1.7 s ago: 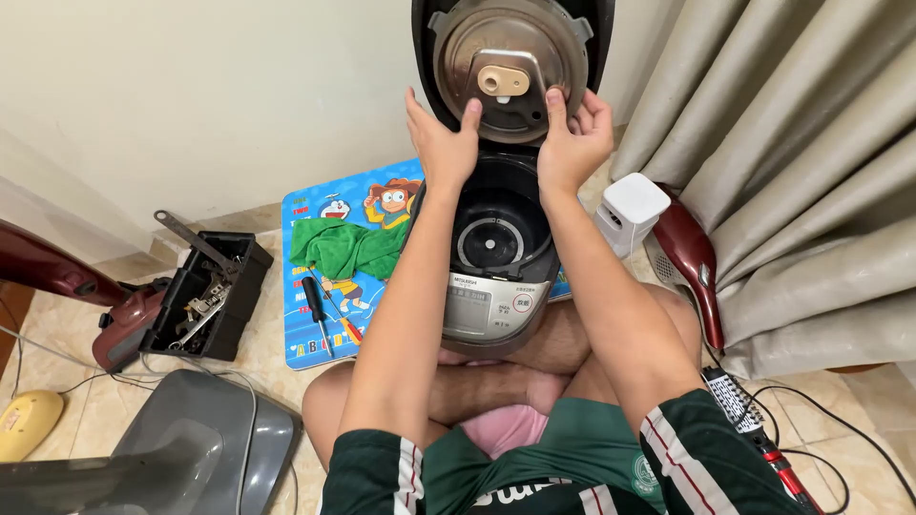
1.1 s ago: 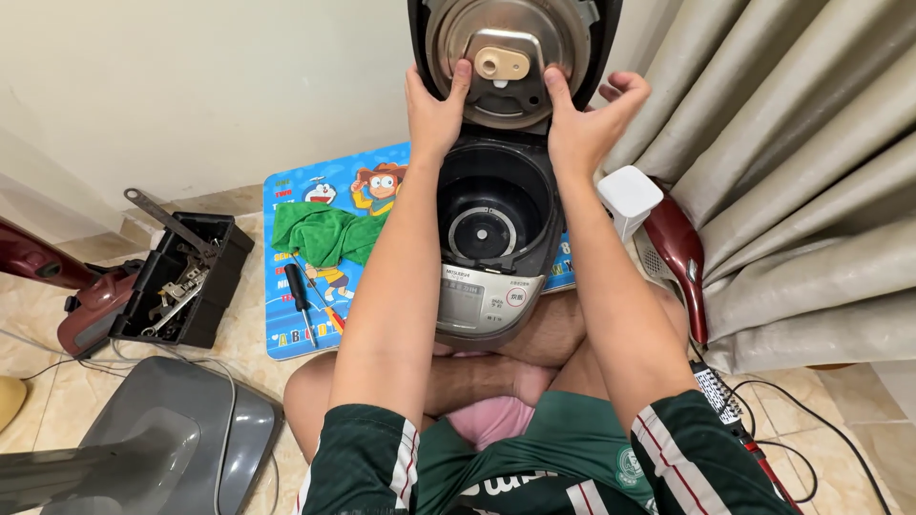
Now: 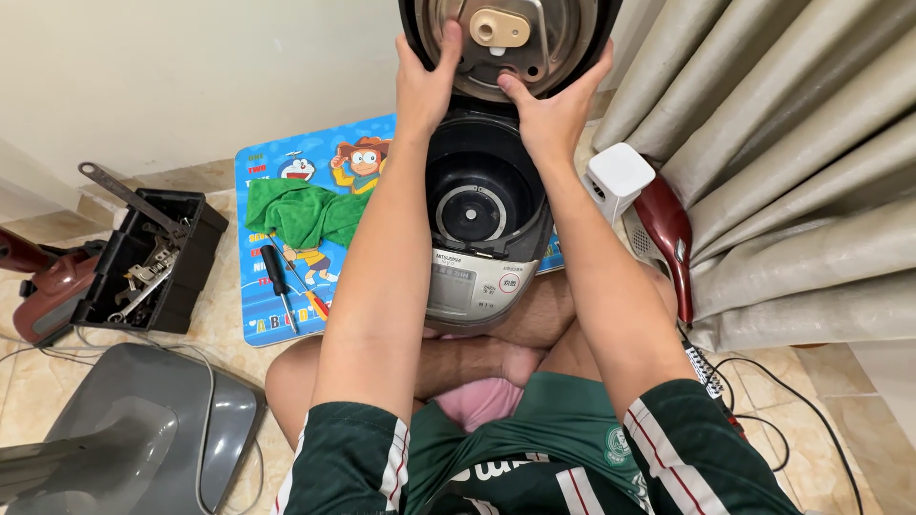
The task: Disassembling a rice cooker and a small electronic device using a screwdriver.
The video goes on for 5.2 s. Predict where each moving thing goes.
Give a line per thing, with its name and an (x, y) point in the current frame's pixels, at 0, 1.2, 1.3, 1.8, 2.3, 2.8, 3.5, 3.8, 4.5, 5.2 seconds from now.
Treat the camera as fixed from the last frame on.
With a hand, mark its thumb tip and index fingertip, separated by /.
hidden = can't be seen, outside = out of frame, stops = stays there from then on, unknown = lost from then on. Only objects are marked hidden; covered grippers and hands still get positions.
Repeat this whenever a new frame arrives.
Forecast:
silver rice cooker: (474, 217) (474, 222) (474, 221) (473, 221) (473, 214) (472, 214) (473, 215) (475, 214) (480, 211) (478, 198)
round metal inner lid plate: (505, 31) (505, 57) (507, 57) (506, 57) (505, 45) (507, 41) (510, 39) (512, 24) (508, 30) hidden
left hand: (454, 26)/(435, 33) (470, 55)/(424, 24) (463, 46)/(423, 20) (465, 42)/(427, 22) (464, 38)/(429, 28) (468, 29)/(440, 8) (467, 27)/(443, 11) outside (337, 1)/outside (482, 139)/(468, 125)
right hand: (502, 73)/(607, 36) (515, 59)/(614, 34) (516, 61)/(603, 37) (515, 60)/(602, 45) (524, 45)/(573, 35) (525, 46)/(589, 42) (546, 41)/(585, 36) (589, 48)/(607, 23) (634, 73)/(597, 43) (561, 156)/(566, 147)

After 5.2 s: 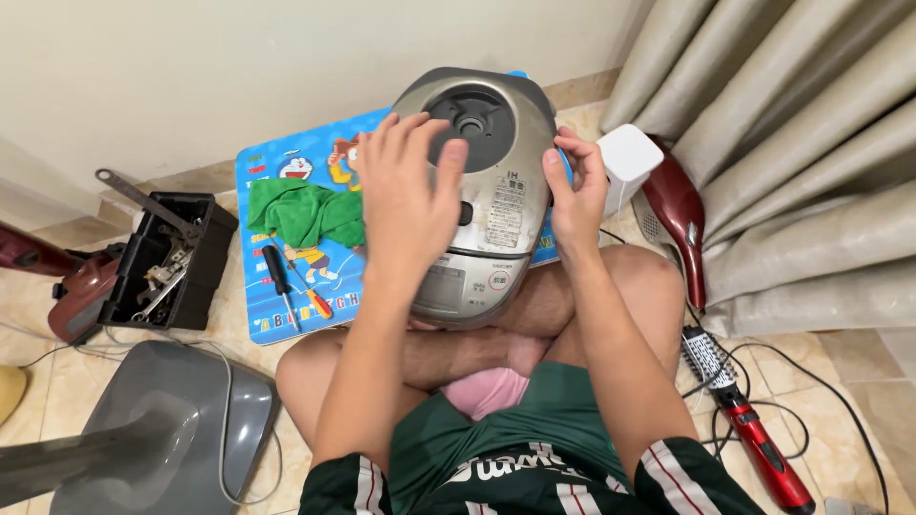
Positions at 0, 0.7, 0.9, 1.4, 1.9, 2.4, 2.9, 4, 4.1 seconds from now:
silver rice cooker: (469, 197) (471, 178) (472, 181) (462, 202) stops
round steam vent cap: hidden hidden hidden hidden (751, 352) (564, 389) (464, 114) (491, 139) (492, 137)
left hand: (459, 144)/(446, 128) (494, 190)/(481, 179) (492, 202)/(479, 189) (343, 347)/(350, 346) (412, 366)/(415, 362) (600, 481)/(554, 319) (475, 180)/(486, 57) (501, 161)/(521, 148) (505, 163)/(526, 139)
right hand: (552, 151)/(558, 140) (690, 367)/(687, 355) (659, 382)/(668, 360) (669, 378)/(672, 351) (777, 362)/(773, 368) (590, 387)/(584, 383) (632, 304)/(632, 301) (616, 307)/(620, 318) (617, 306)/(620, 318)

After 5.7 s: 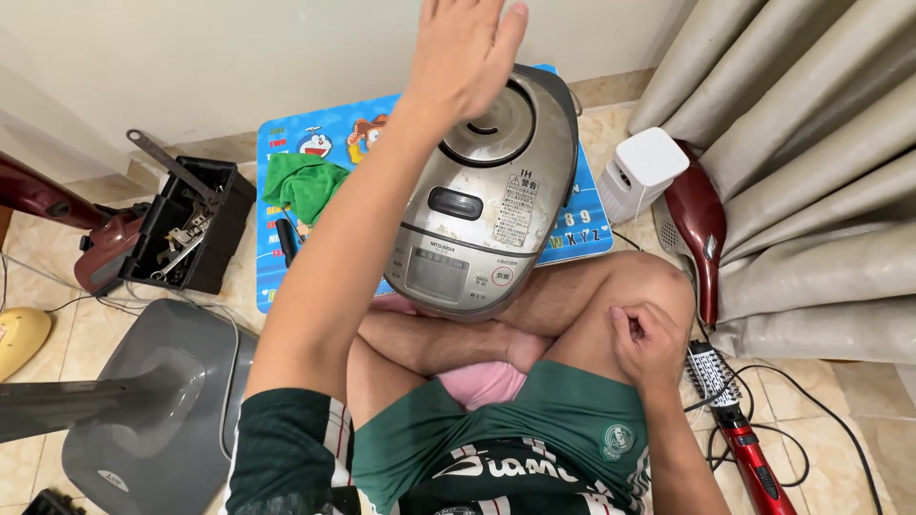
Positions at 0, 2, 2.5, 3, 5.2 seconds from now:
silver rice cooker: (479, 196) hidden hidden outside (270, 475)
round steam vent cap: (490, 126) hidden hidden outside hidden
right hand: (616, 307)/(619, 325) (477, 250)/(447, 255) (605, 91)/(604, 111) (297, 205)/(311, 216) (586, 428)/(610, 434)

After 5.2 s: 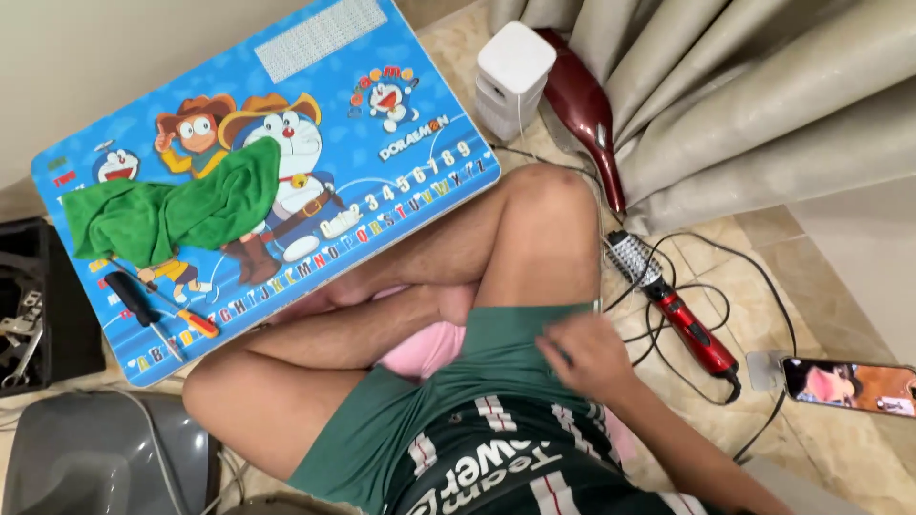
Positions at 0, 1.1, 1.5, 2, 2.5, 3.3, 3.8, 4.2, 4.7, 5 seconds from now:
white fan unit with cord: (517, 57) (517, 57) (517, 57) (517, 57) (517, 57) (500, 49) outside (488, 13) (300, 129) (267, 134)
white plastic device housing: (504, 106) (504, 106) (504, 106) (504, 106) (504, 106) (492, 97) (577, 25) (456, 110) (315, 211) (292, 218)
right hand: (538, 361)/(561, 357) (576, 424)/(586, 424) (584, 421)/(591, 427) (598, 422)/(607, 423) (613, 350)/(606, 359) (491, 86)/(525, 19) outside unknown

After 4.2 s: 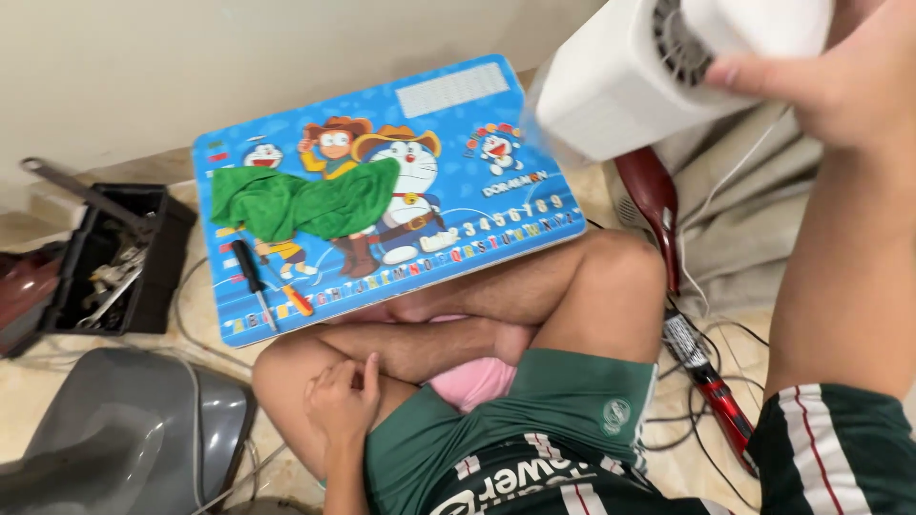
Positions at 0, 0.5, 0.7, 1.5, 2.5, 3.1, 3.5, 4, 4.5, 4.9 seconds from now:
white fan unit with cord: (642, 108) (481, 158) (455, 156) (459, 162) (578, 135) (483, 210) (477, 210) (477, 210) (474, 212) (471, 223)
white plastic device housing: (595, 171) (462, 224) (441, 226) (457, 224) (386, 149) (400, 168) stops
black-handled screwdriver: (252, 275) (252, 275) (252, 275) (252, 275) (252, 275) (252, 275) (252, 275) (262, 266) (569, 134) (532, 166)
left hand: (376, 354)/(365, 384) (383, 352)/(368, 387) (466, 297)/(408, 272) (498, 244)/(410, 200) (436, 208)/(351, 192) (507, 242)/(449, 195) (302, 256)/(251, 259) (301, 285)/(281, 272) (521, 234)/(473, 192) (495, 243)/(450, 191)

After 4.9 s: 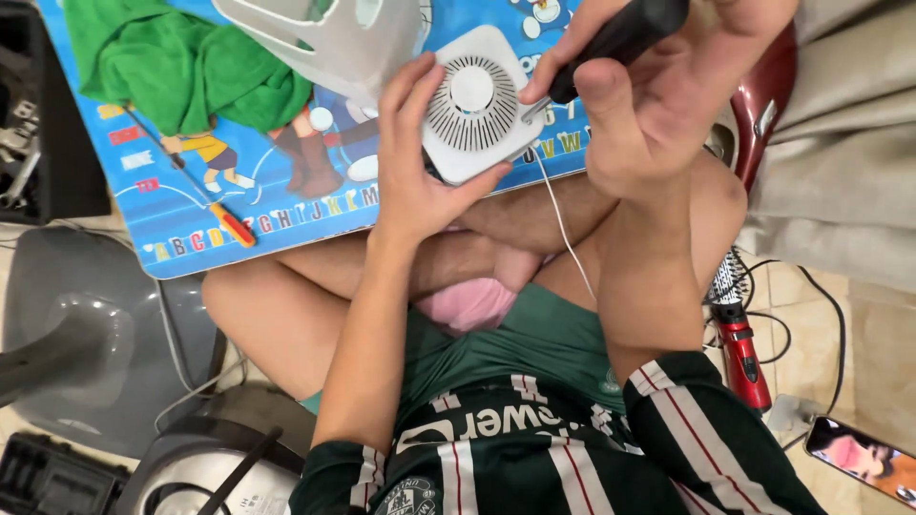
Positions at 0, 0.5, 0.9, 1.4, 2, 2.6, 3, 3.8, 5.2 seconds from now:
white fan unit with cord: (474, 106) (478, 94) (478, 103) (492, 101) (495, 101) (491, 98) (492, 87) (490, 99) (494, 98)
black-handled screwdriver: (608, 50) (583, 54) (612, 52) (568, 65) (582, 65) (556, 68) (535, 42) (562, 80) (586, 70)
right hand: (595, 57)/outside (603, 51)/outside (601, 85)/(697, 8) (601, 87)/(658, 33) (619, 69)/(719, 11) (618, 121)/(646, 56) (621, 19)/(571, 34) (664, 61)/(678, 34) (643, 92)/(621, 4)

